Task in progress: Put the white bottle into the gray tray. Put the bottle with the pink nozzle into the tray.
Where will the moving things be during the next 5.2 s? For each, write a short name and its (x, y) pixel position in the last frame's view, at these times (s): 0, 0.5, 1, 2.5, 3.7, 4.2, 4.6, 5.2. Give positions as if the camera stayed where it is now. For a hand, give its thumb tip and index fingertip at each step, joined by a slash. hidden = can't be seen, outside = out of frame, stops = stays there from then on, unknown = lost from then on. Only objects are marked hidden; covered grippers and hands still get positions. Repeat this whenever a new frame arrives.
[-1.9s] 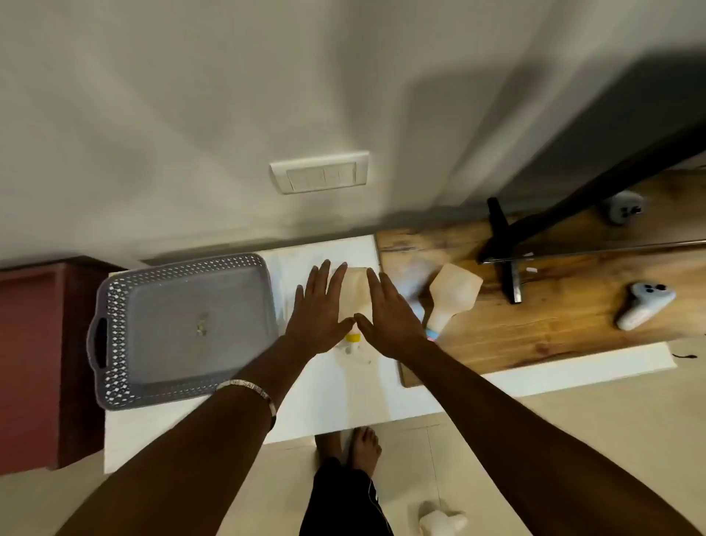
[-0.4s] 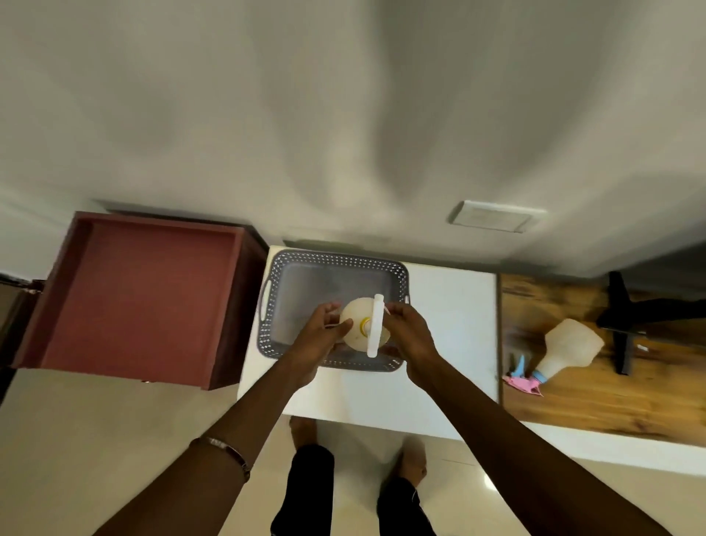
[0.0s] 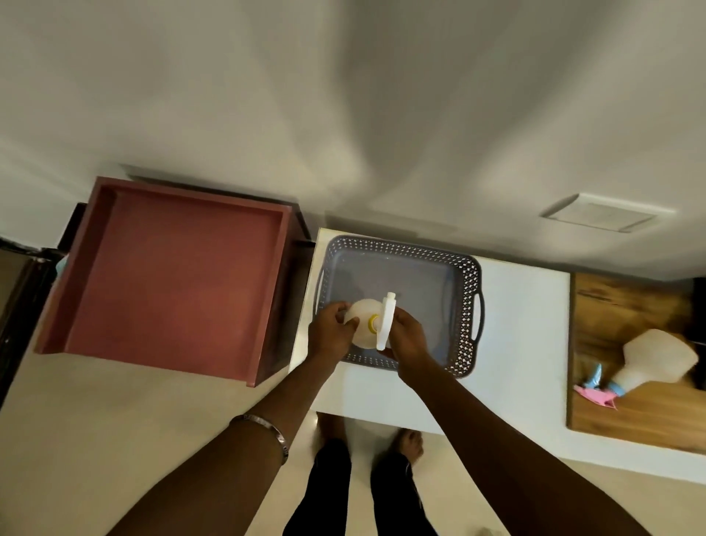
spray bottle with white nozzle: (370, 323) (353, 325) (348, 322) (350, 328) stops
spray bottle with pink nozzle: (649, 362) (649, 362) (649, 362) (649, 362) (644, 361) (645, 351) (552, 313) (395, 264)
left hand: (358, 320)/(350, 305) (344, 320)/(343, 306) (350, 324)/(340, 314) (515, 269)/(500, 261) (676, 363)/(643, 337) (659, 320)/(652, 324) (573, 300)/(559, 285) (385, 245)/(385, 241)
right hand: (383, 316)/(382, 307) (368, 318)/(373, 311) (364, 317)/(370, 308) (590, 345)/(594, 334) (651, 364)/(686, 343) (693, 346)/(657, 337) (591, 304)/(557, 310) (409, 257)/(406, 257)

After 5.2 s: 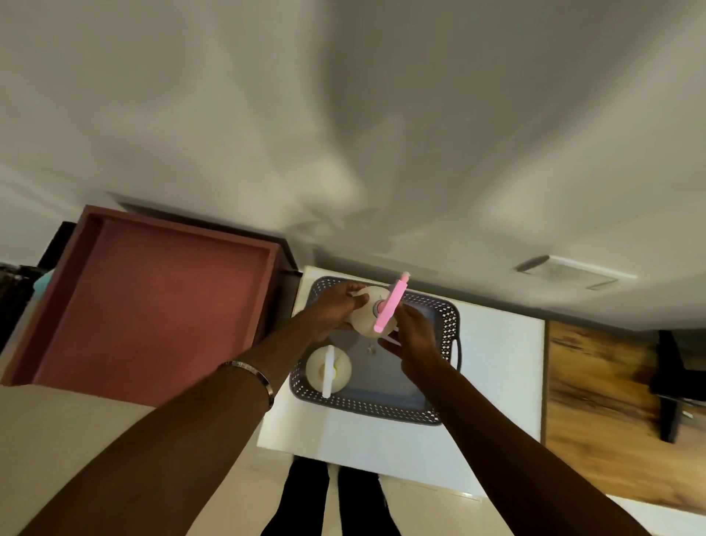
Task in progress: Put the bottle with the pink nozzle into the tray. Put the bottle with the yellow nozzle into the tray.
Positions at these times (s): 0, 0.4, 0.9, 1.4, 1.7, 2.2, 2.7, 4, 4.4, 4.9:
spray bottle with pink nozzle: (376, 311) (346, 314) (342, 314) stops
left hand: (367, 295)/(367, 289) (337, 304)/(338, 296) (334, 307)/(331, 295) (330, 302)/(332, 297) (299, 324)/(297, 316) outside/(206, 512) outside outside outside outside
right hand: (389, 307)/(387, 305) (358, 314)/(364, 308) (345, 312)/(352, 304) (360, 317)/(370, 304) (362, 333)/(374, 317) (328, 456)/(337, 424) outside outside outside outside

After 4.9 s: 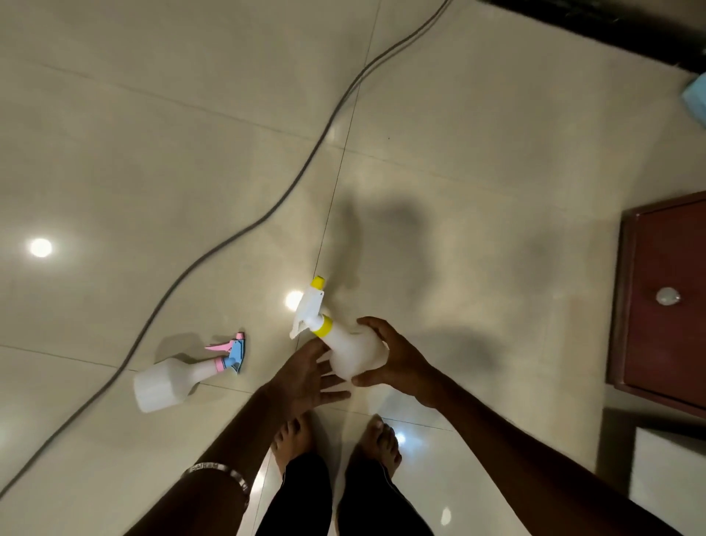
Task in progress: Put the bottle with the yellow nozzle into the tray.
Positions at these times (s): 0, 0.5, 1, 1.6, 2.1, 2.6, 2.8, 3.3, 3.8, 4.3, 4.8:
spray bottle with yellow nozzle: (349, 346) (471, 380) hidden hidden hidden outside outside outside outside outside outside
left hand: (334, 340)/(347, 347) (420, 354)/(419, 339) unknown
right hand: (354, 386)/(358, 324) (479, 437)/(505, 288) unknown

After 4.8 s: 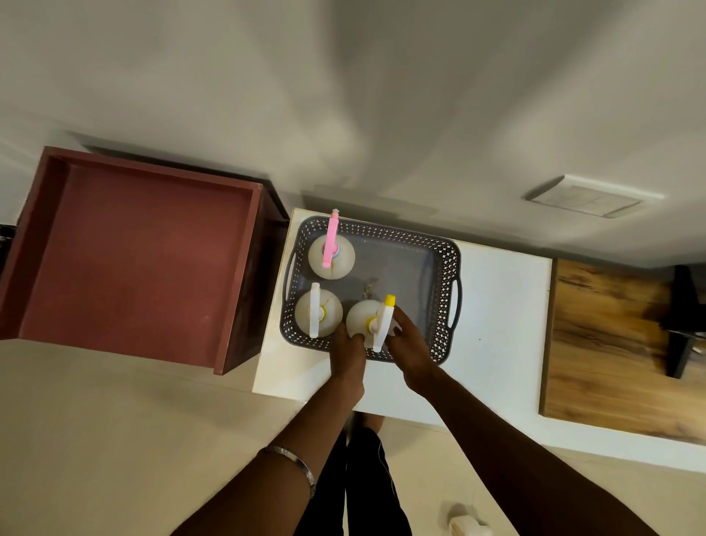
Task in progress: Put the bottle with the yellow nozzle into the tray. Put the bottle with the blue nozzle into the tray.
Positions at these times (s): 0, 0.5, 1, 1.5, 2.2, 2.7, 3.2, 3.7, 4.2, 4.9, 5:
left hand: (361, 339)/(354, 320) (340, 364)/(330, 350) outside/(216, 535) outside outside outside outside outside outside outside outside
right hand: (379, 333)/(382, 308) (364, 372)/(377, 366) (268, 535)/(266, 466) outside outside outside outside outside outside outside outside

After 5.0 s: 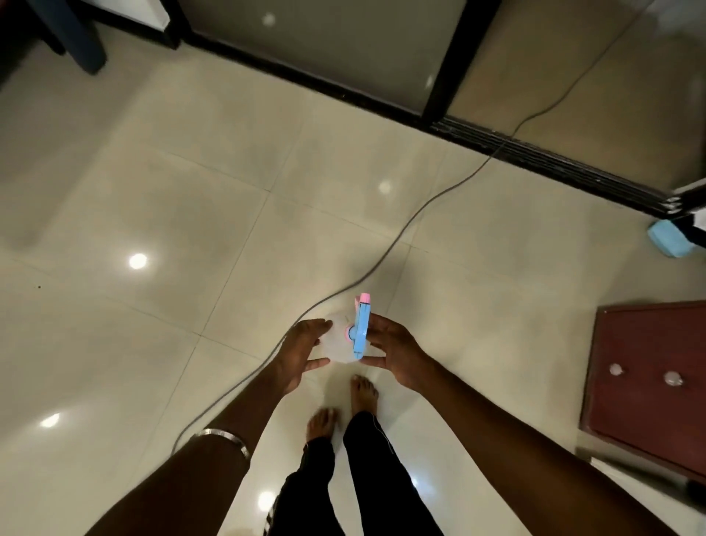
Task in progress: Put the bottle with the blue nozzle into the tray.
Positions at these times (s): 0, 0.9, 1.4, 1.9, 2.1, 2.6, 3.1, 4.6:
spray bottle with blue and pink nozzle: (343, 336) (578, 529) outside outside outside outside outside outside
left hand: (333, 322)/(330, 325) (593, 504)/(573, 507) outside outside outside outside outside outside
right hand: (359, 329)/(357, 317) outside outside outside outside outside outside outside

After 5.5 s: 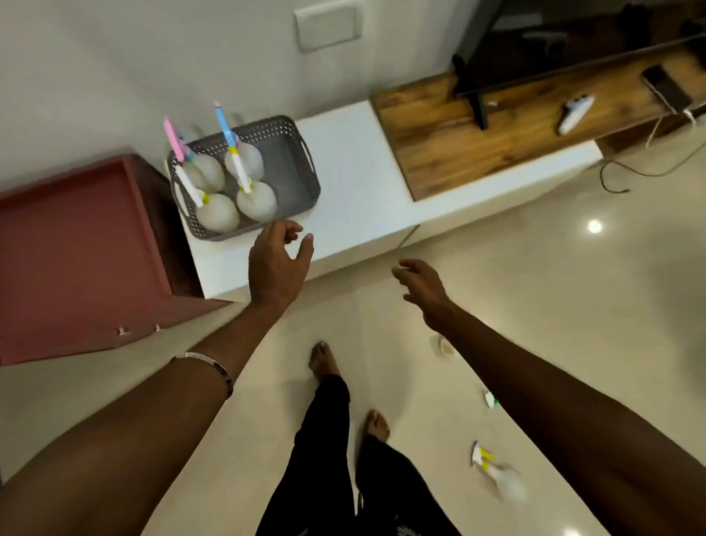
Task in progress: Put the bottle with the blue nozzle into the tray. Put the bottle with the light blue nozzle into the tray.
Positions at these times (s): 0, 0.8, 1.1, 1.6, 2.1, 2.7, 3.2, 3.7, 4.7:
spray bottle with light blue nozzle and yellow trigger: (503, 477) (503, 477) (503, 477) (503, 477) (503, 477) (506, 481) (494, 476) (476, 466) (430, 427)
left hand: (307, 236)/(298, 233) (410, 498)/(398, 485) outside/(414, 533) (478, 506)/(471, 508) (474, 460)/(467, 462) (479, 458)/(480, 464) (467, 463)/(471, 462) (471, 463)/(473, 458) (417, 425)/(418, 421)
right hand: (393, 270)/(398, 264) (492, 524)/(495, 511) outside (502, 531)/(505, 525) (511, 485)/(528, 492) (503, 483)/(530, 489) (500, 487)/(516, 484) (486, 483)/(490, 470) (443, 444)/(442, 425)

